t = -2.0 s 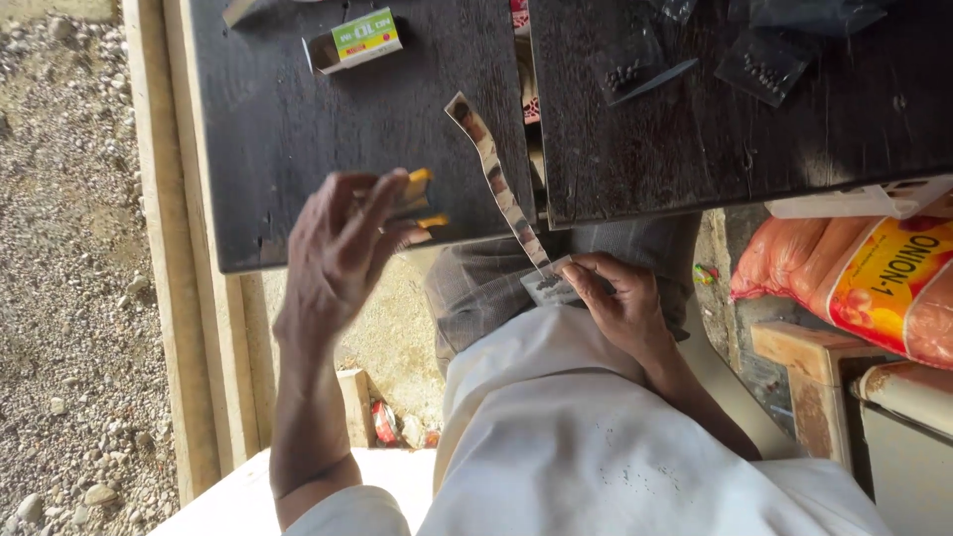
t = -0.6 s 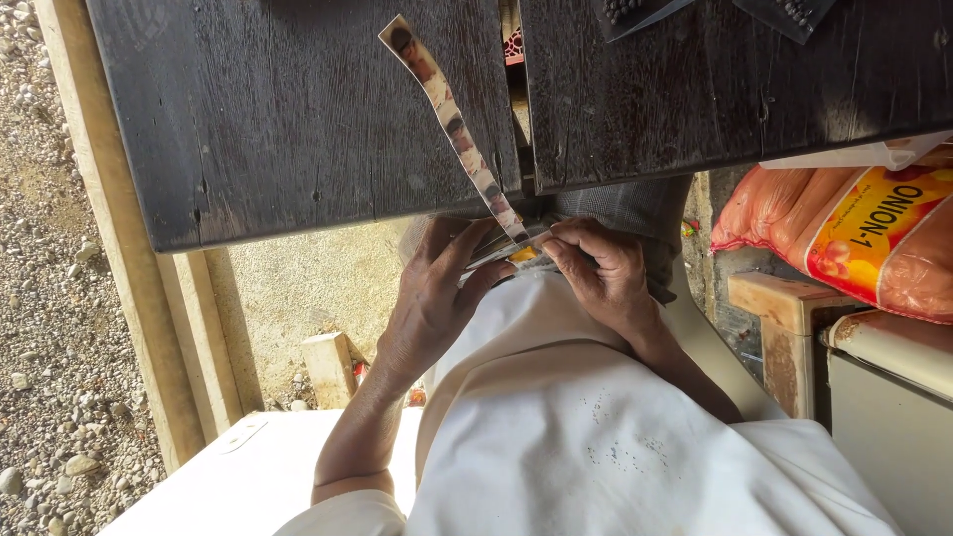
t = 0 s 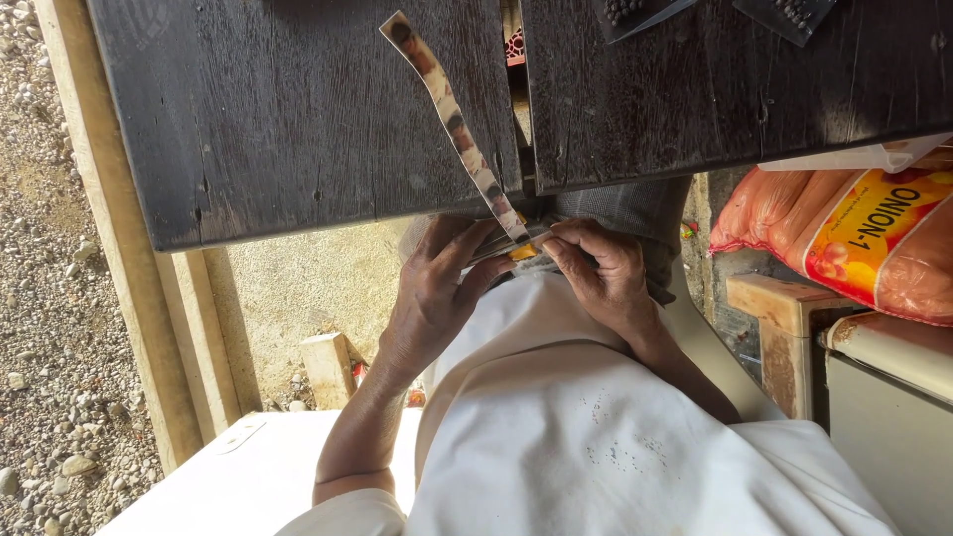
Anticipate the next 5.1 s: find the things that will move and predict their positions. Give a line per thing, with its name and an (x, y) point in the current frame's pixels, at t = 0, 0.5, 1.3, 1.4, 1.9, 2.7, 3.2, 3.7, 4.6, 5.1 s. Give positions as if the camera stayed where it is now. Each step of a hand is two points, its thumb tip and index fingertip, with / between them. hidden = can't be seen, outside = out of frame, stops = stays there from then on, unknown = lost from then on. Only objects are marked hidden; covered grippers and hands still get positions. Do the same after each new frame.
metal stapler with yellow ends: (496, 253) (493, 255) (428, 289) (378, 230) (370, 179) (352, 57) stops
long printed cardboard strip: (459, 131) (470, 137) (476, 146) (462, 154) (469, 156) (493, 149) (534, 141) (476, 150) (503, 144) (501, 147)
small clear sachet of peppercorns: (636, 13) (636, 13) (636, 13) (636, 13) (636, 13) outside (515, 2) (536, 267) stops
left hand: (510, 259)/(497, 220) (513, 257)/(503, 226) (429, 299)/(431, 249) (379, 262)/(365, 204) (431, 25)/(431, 4) (575, 50)/(570, 18) (462, 4)/outside (524, 256)/(523, 243) (536, 259)/(522, 237) (530, 246)/(523, 245)
right hand: (550, 243)/(547, 244) (533, 258)/(529, 215) (534, 262)/(532, 231) (532, 259)/(530, 237) (536, 249)/(535, 243) (548, 240)/(540, 238) (565, 232)/(552, 233) (554, 245)/(536, 243) (555, 248)/(550, 252) (553, 251)/(550, 254)

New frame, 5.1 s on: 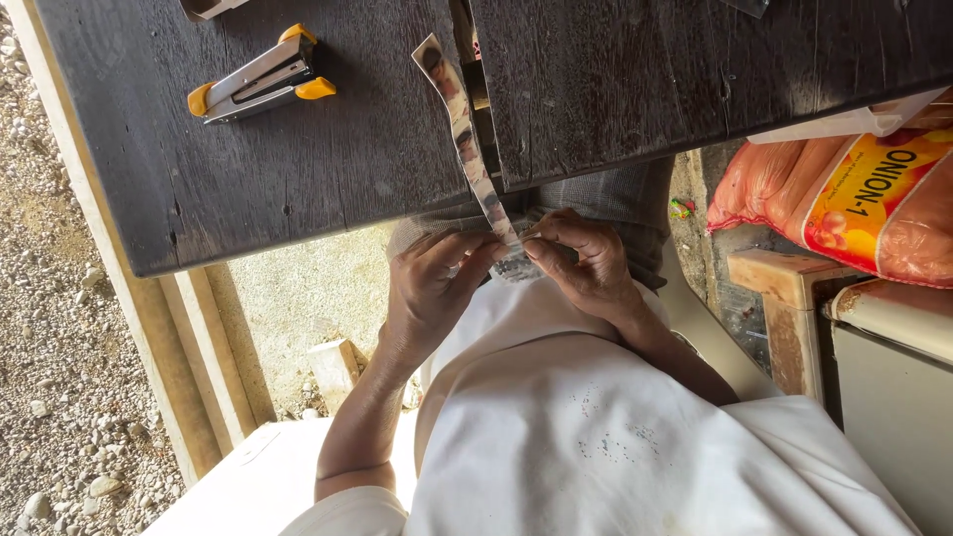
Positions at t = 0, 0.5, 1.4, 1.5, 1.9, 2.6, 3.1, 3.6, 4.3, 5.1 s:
metal stapler with yellow ends: (261, 80) (261, 80) (414, 250) (434, 261) (449, 253) (471, 257) (474, 255) (479, 258) (393, 260) (269, 75)
long printed cardboard strip: (468, 146) (460, 140) (458, 131) (461, 136) (462, 135) (461, 136) (473, 201) (492, 206) (481, 148) (483, 174)
left hand: (503, 244)/(496, 244) (450, 247)/(447, 233) (425, 275)/(423, 217) (440, 283)/(439, 226) (466, 276)/(457, 223) (490, 265)/(478, 221) (485, 263)/(475, 228) (497, 263)/(487, 234) (400, 274)/(388, 229) outside
right hand: (532, 246)/(530, 249) (535, 242)/(536, 252) (533, 240)/(531, 249) (532, 241)/(533, 250) (531, 244)/(529, 249) (529, 249)/(520, 246) (528, 249)/(517, 246) (523, 265)/(510, 229) (523, 257)/(519, 225) (518, 249)/(517, 245)

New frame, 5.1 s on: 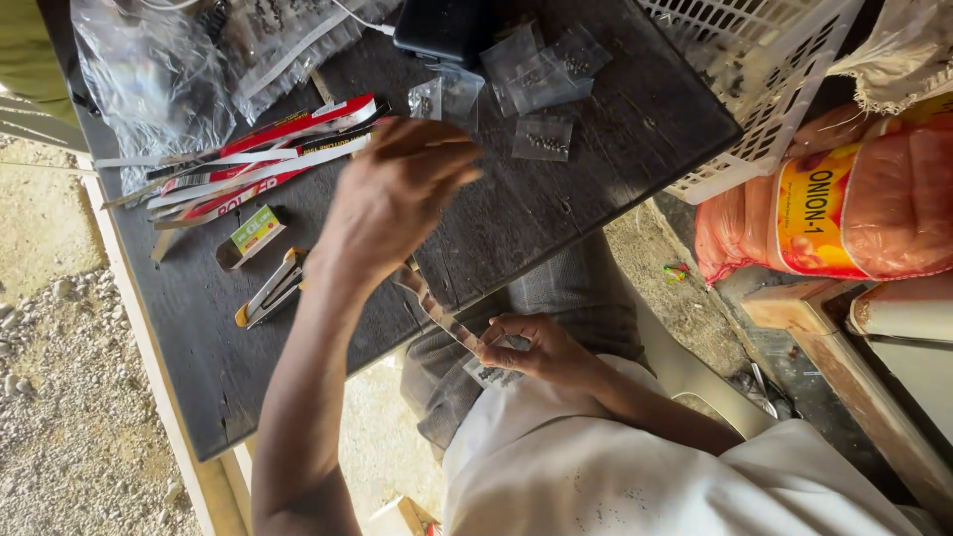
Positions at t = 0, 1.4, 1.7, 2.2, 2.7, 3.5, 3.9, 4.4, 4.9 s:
long printed cardboard strip: (438, 310) (418, 301) (417, 296) (441, 300) (428, 294) (436, 301) (428, 280) (423, 292) (423, 299)
small clear sachet of peppercorns: (542, 140) (468, 374) (474, 376) (480, 375) (481, 371) (484, 377) (476, 363) (472, 375) (474, 377)
left hand: (478, 174)/(483, 167) (429, 373)/(428, 373) (460, 361)/(444, 357) (464, 360)/(456, 362) (458, 360)/(452, 364) (460, 360)/(454, 367) (457, 349)/(450, 354) (458, 359)/(446, 360) (447, 375)/(437, 365)
right hand: (481, 358)/(482, 356) (498, 343)/(490, 362) (492, 352)/(493, 372) (494, 356)/(486, 356) (499, 344)/(489, 349) (503, 359)/(502, 351) (491, 350)/(476, 350) (483, 369)/(476, 361) (496, 360)/(494, 355)

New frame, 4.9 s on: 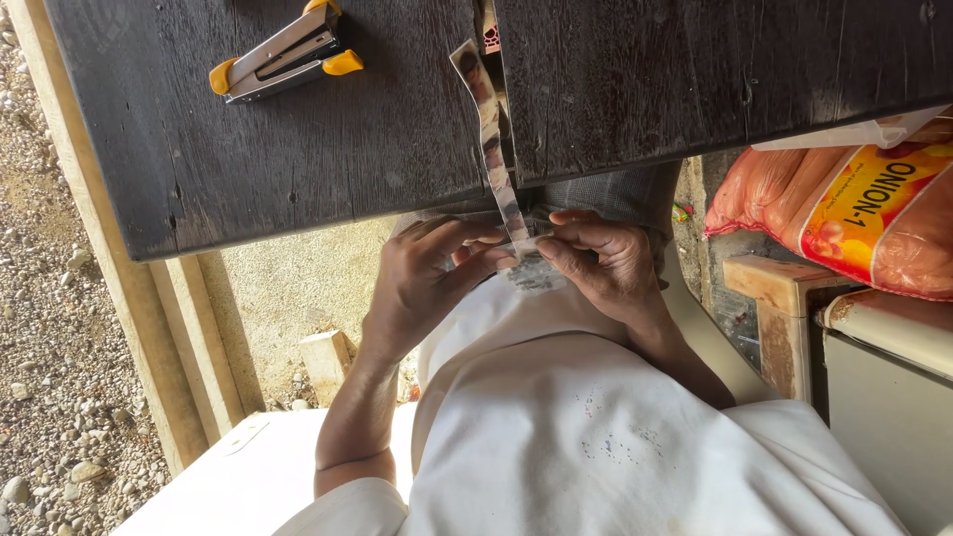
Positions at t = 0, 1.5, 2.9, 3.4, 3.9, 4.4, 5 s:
metal stapler with yellow ends: (284, 55) (474, 252) (497, 247) (494, 241) (359, 190) (332, 128) (295, 42)
long printed cardboard strip: (491, 146) (508, 138) (510, 203) (488, 163) (519, 207) (500, 148) (506, 150)
small clear sachet of peppercorns: (530, 266) (541, 258) (538, 259) (538, 269) (535, 257) (552, 265) (555, 262)
left hand: (508, 256)/(496, 239) (491, 278)/(473, 217) (515, 258)/(508, 219) (521, 256)/(511, 227) (374, 227)/(364, 168) outside outside
right hand: (543, 251)/(542, 245) (554, 240)/(550, 237) (538, 266)/(537, 230) (526, 262)/(522, 240) (534, 245)/(532, 239) (539, 242)/(536, 240) (542, 241)/(540, 236)

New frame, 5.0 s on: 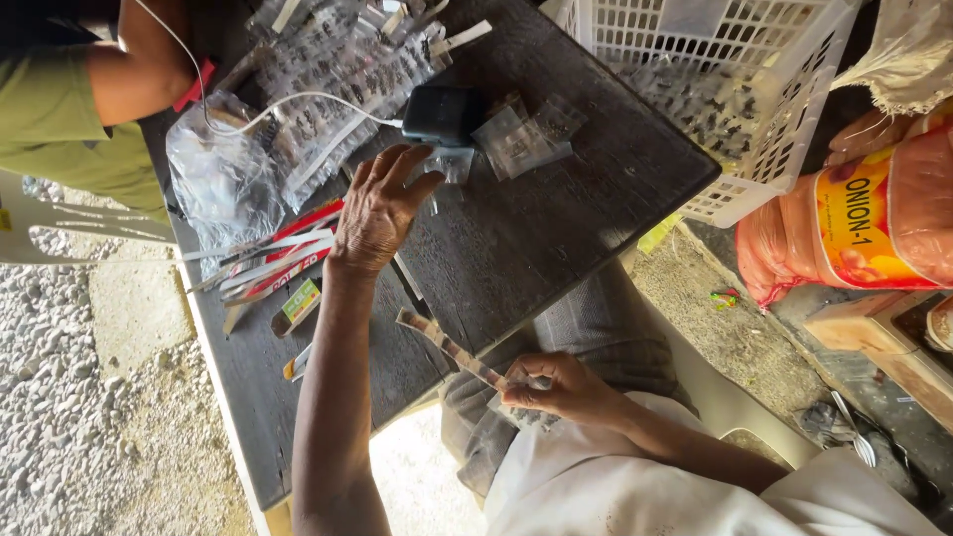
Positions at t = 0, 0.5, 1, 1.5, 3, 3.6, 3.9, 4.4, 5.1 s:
metal stapler with yellow ends: (301, 362) (301, 362) (301, 362) (301, 362) (301, 362) (301, 362) (301, 362) (301, 362) (369, 400)
long printed cardboard strip: (453, 351) (472, 334) (488, 333) (471, 334) (468, 353) (471, 342) (464, 345) (463, 355) (481, 334)
small clear sachet of peppercorns: (399, 220) (369, 258) (357, 435) (504, 417) (514, 409) (518, 405) (515, 408) (511, 415) (515, 404)
left hand: (425, 186)/(437, 181) (362, 266)/(351, 253) (312, 437)/(316, 442) (463, 423)/(457, 417) (495, 401)/(488, 400) (495, 403)/(490, 400) (495, 401)/(487, 404) (483, 411)/(475, 413) (385, 416)/(360, 380)
right hand: (504, 401)/(505, 397) (509, 373)/(505, 385) (513, 376)/(510, 386) (525, 381)/(517, 391) (518, 394)/(515, 396) (523, 393)/(521, 390) (521, 395)/(515, 393) (521, 403)/(517, 400) (519, 389)/(519, 385)

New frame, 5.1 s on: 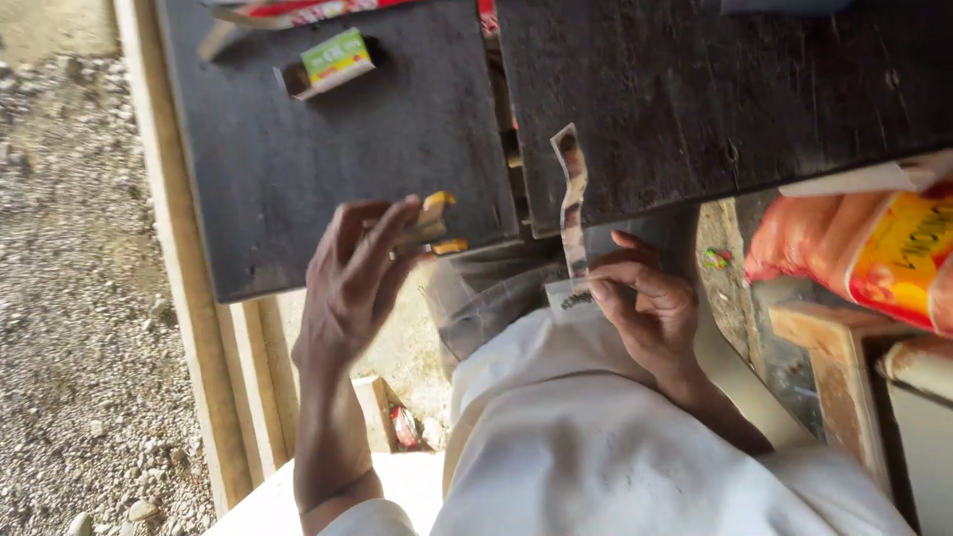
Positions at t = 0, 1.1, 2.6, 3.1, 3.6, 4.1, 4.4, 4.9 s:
metal stapler with yellow ends: (417, 231) (518, 313) (537, 296) (456, 304) (363, 157) stops
long printed cardboard strip: (572, 205) (546, 327) (529, 281) (543, 282) (563, 218) (577, 217) (579, 212) (640, 319)
small clear sachet of peppercorns: (572, 298) (574, 295) hidden hidden (591, 296) (594, 286) (590, 286) hidden
small clear sachet of peppercorns: outside outside outside outside outside outside (606, 4) (607, 263)
left hand: (427, 257)/(418, 203) (529, 333)/(522, 281) (544, 307)/(538, 280) (455, 322)/(444, 280) (429, 136)/(411, 76) outside outside/(568, 3) (582, 275)/(587, 279)
right hand: (593, 286)/(592, 281) (579, 316)/(571, 318) (556, 309)/(550, 274) (559, 313)/(563, 289) (589, 280)/(588, 285) (588, 272)/(592, 267) (587, 273)/(591, 267) (593, 306)/(597, 289)

